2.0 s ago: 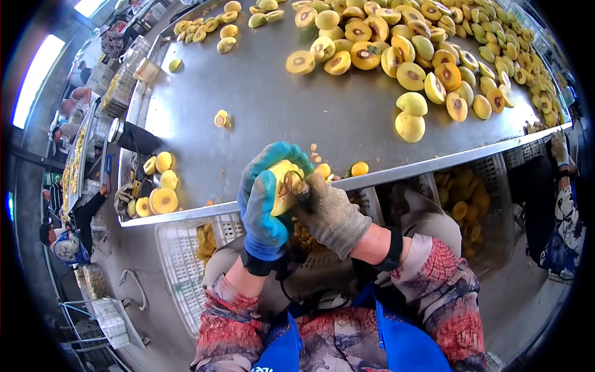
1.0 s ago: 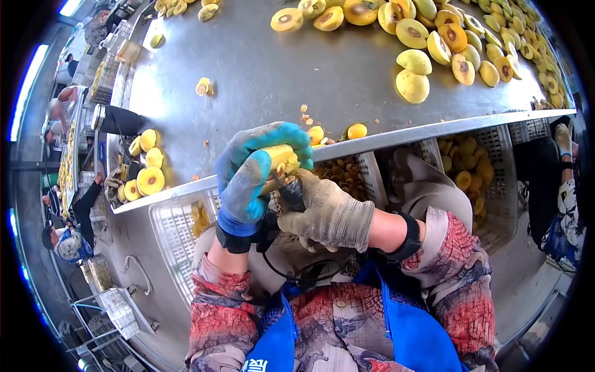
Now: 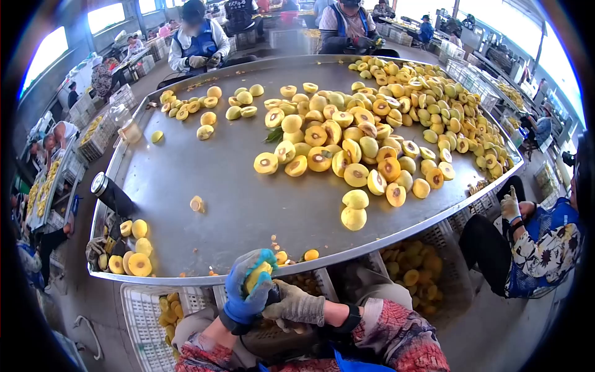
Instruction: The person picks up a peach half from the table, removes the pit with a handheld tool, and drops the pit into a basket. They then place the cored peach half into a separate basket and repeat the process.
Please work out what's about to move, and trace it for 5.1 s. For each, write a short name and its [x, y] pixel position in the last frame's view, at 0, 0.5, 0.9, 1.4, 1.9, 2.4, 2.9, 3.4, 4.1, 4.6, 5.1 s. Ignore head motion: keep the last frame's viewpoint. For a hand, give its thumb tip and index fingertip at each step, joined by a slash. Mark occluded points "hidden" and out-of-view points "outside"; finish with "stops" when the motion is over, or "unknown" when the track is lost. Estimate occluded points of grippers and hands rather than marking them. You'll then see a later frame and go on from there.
pitting tool with black taped handle: [273, 294] [276, 295] [277, 293] [255, 298] [260, 296] [271, 293] [271, 292] [273, 291] [276, 289] [282, 299] [294, 322]
yellow peach half: [258, 275] [267, 273] [265, 272] [242, 275] [241, 276] [253, 270] [254, 270] [257, 269] [261, 268] [268, 277] [277, 297]
left hand: [269, 278]/[262, 257] [273, 273]/[274, 256] [275, 273]/[270, 253] [256, 275]/[259, 257] [257, 274]/[259, 257] [265, 268]/[274, 258] [267, 267]/[275, 257] [268, 266]/[273, 250] [271, 264]/[283, 255] [280, 275]/[290, 265] [293, 303]/[304, 288]
right hand: [260, 313]/[262, 299] [265, 313]/[269, 297] [263, 309]/[268, 290] [243, 316]/[251, 313] [250, 312]/[253, 301] [262, 313]/[266, 308] [262, 309]/[265, 309] [263, 311]/[266, 308] [271, 309]/[275, 311] [274, 317]/[279, 316] [296, 343]/[293, 340]

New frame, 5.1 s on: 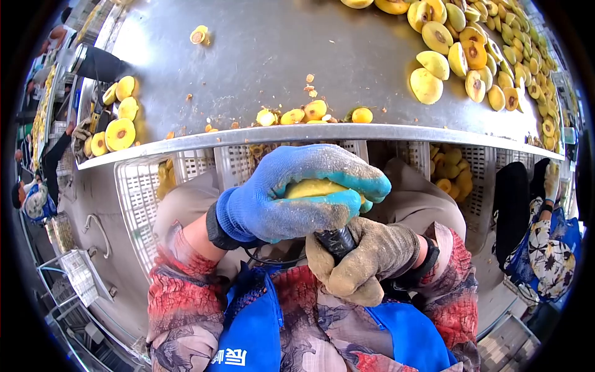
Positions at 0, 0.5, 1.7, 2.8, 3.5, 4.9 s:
pitting tool with black taped handle: [336, 240] [330, 216] [305, 192] hidden [323, 164] [292, 150]
yellow peach half: [318, 192] [335, 167] [263, 153] hidden hidden hidden
yellow peach half: [433, 64] [433, 64] [433, 64] [440, 75] [244, 76] [287, 127]
yellow peach half: [426, 86] [426, 86] [426, 86] [430, 95] [330, 86] [330, 86]
left hand: [350, 213]/[376, 182] [344, 150]/[374, 138] [222, 105]/[271, 93] [447, 91]/[446, 66] [215, 46]/[252, 40] [280, 92]/[306, 79]
right hand: [334, 286]/[327, 274] [339, 277]/[325, 262] [297, 202]/[303, 174] [318, 212]/[320, 206] [304, 192]/[311, 159] [276, 173]/[290, 136]

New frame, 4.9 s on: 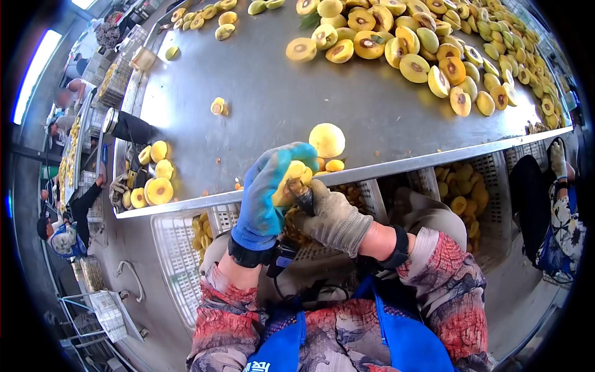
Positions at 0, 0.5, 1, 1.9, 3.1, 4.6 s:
pitting tool with black taped handle: [304, 198] [306, 211] [306, 214] [314, 229] hidden hidden
yellow peach half: [292, 182] [304, 184] [321, 186] [303, 200] [175, 223] hidden
yellow peach half: [326, 140] [326, 140] [326, 140] [326, 140] [326, 140] [298, 137]
left hand: [282, 160]/[301, 145] [291, 169]/[308, 158] [305, 171]/[319, 163] [321, 196]/[332, 186] [167, 210]/[165, 198] [300, 132]/[298, 112]
right hand: [293, 217]/[301, 187] [294, 234]/[296, 209] [299, 233]/[303, 203] [303, 258]/[310, 252] [334, 234]/[332, 228] [391, 219]/[381, 206]

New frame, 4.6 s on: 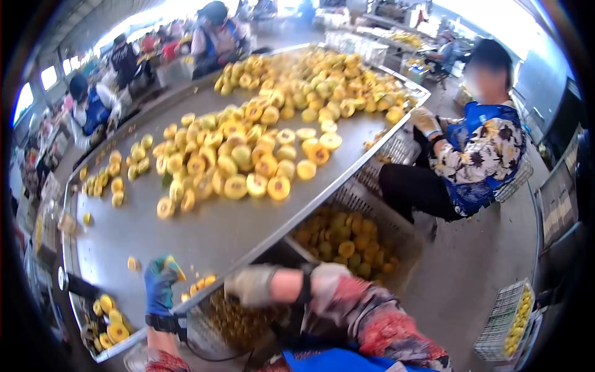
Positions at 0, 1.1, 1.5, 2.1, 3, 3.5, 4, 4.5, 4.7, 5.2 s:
pitting tool with black taped handle: hidden [184, 293] [187, 301] [197, 308] [197, 312] [204, 319] [199, 320] [202, 313] hidden hidden
yellow peach half: [174, 271] [168, 292] [173, 298] [176, 295] [180, 297] [186, 305] [187, 306] [181, 301] [149, 332] hidden
left hand: [172, 268]/[169, 256] [148, 285]/[156, 271] [150, 290]/[163, 278] [158, 285]/[173, 276] [179, 288]/[179, 279] [194, 301]/[198, 292] [189, 306]/[196, 293] [161, 291]/[175, 285] [131, 321]/[137, 315] [146, 238]/[135, 223]
right hand: [239, 295]/[232, 290] [182, 302]/[185, 290] [185, 311]/[186, 297] [192, 321]/[196, 305] [191, 324]/[194, 310] [201, 334]/[204, 330] [203, 335]/[208, 336] [204, 313]/[202, 308] [222, 320]/[224, 319] [237, 321]/[237, 320]

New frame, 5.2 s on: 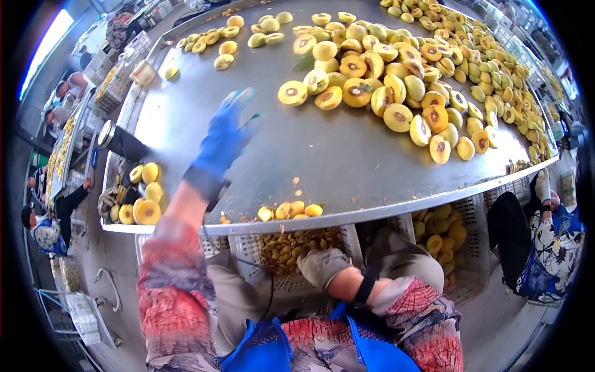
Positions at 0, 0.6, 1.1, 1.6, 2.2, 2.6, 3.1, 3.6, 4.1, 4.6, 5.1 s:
pitting tool with black taped handle: hidden hidden [308, 237] [294, 221] [286, 224] [280, 229] [284, 240] [288, 249] [297, 255] [297, 273] [290, 257]
yellow peach half: [292, 93] [293, 139] [254, 198] [267, 211] [276, 224] [276, 228] [283, 227] [289, 233] [286, 234] [283, 246] [277, 234]
left hand: [259, 122]/[249, 95] [296, 142]/[289, 123] [238, 178]/[253, 172] [237, 190]/[265, 173] [258, 208]/[274, 192] [258, 215]/[270, 199] [266, 212]/[279, 199] [283, 218]/[295, 210] [291, 229]/[306, 214] [304, 255]/[315, 241] [260, 210]/[285, 197]
right hand: [307, 266]/[307, 265] [310, 277]/[308, 274] [294, 257]/[303, 230] [283, 237]/[297, 217] [281, 236]/[289, 217] [269, 247]/[279, 219] [267, 257]/[276, 235] [278, 270]/[280, 253] [286, 278]/[292, 278] [287, 297]/[293, 295] [279, 270]/[282, 245]

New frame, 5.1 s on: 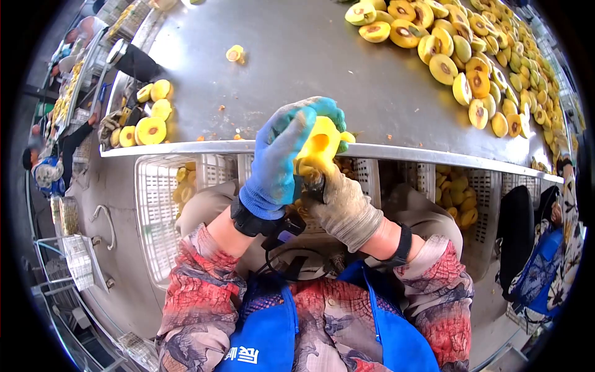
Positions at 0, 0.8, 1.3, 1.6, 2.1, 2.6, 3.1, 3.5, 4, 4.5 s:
pitting tool with black taped handle: [315, 185] hidden hidden hidden [350, 128] [356, 103] [338, 140] [311, 149] [306, 163] [312, 160]
yellow peach half with leaf scrap: [405, 33] [405, 33] [385, 50] [310, 88] [315, 159] [313, 153] [288, 126] [295, 129] [301, 140] [309, 129]
left hand: [301, 109]/[329, 105] [378, 48]/[386, 1] [388, 56]/[393, 39] [318, 88]/[318, 70] [311, 113]/[329, 122] [280, 100]/[320, 100] [241, 77]/[306, 89] [262, 97]/[300, 94] [278, 114]/[305, 106] [295, 119]/[317, 93]
right hand: [301, 199]/[308, 170] [325, 208]/[325, 207] [330, 203]/[330, 200] [335, 211]/[332, 208] [329, 139]/[343, 108] [330, 111]/[339, 91] [314, 152]/[332, 132] [302, 160]/[315, 137] [294, 177]/[308, 154] [291, 177]/[303, 149]

